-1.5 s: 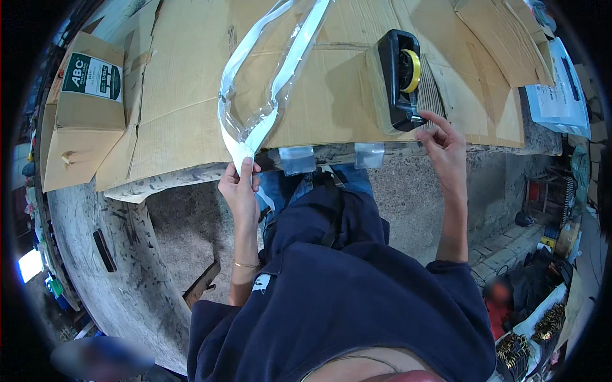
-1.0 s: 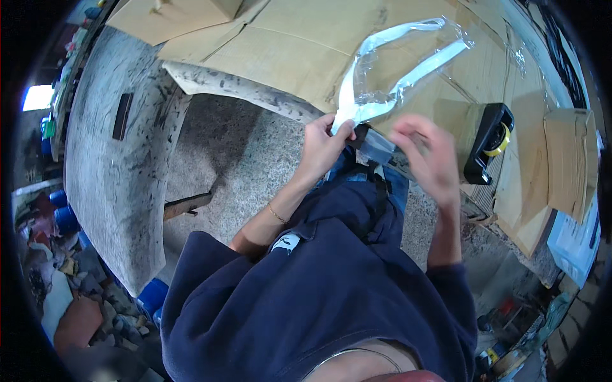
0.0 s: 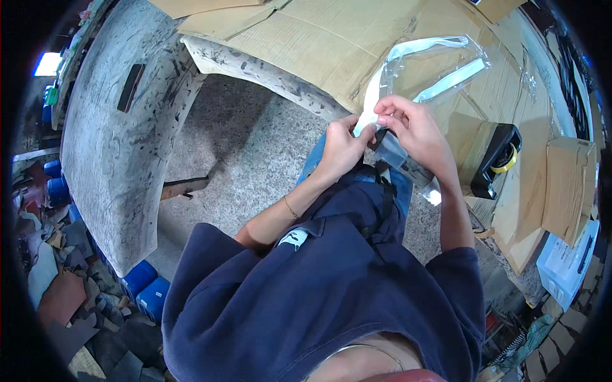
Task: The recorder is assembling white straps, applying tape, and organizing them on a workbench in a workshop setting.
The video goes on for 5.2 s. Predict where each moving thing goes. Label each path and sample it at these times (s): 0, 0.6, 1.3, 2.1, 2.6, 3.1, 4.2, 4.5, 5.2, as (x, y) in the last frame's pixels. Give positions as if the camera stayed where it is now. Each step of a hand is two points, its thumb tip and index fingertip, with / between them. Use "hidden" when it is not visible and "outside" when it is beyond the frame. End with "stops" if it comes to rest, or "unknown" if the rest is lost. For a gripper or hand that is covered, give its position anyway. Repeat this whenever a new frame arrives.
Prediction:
white Y-shaped strap in clear plastic sleeves: (375, 95) (378, 96) (384, 99) (385, 100) (414, 100) (439, 91) hidden hidden hidden
left hand: (374, 129)/(373, 133) (377, 130)/(375, 132) (375, 134)/(376, 131) (376, 123)/(382, 125) (387, 101)/(404, 81) (418, 112)/(426, 89) unknown
right hand: (385, 119)/(381, 113) (384, 124)/(380, 119) (389, 131)/(382, 123) (398, 138)/(390, 118) (423, 116)/(422, 106) (415, 134)/(416, 126) unknown

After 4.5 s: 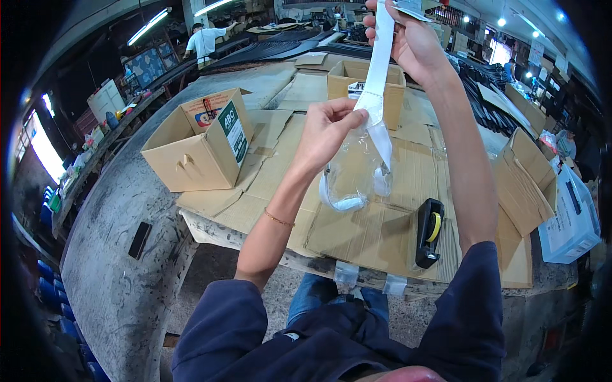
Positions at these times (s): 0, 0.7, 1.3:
white Y-shaped strap in clear plastic sleeves: (375, 115) (401, 84) (361, 71)
left hand: (365, 115)/(368, 112) (385, 46)/(368, 36) (334, 172)/(337, 152)
right hand: (389, 4)/(371, 7) outside outside

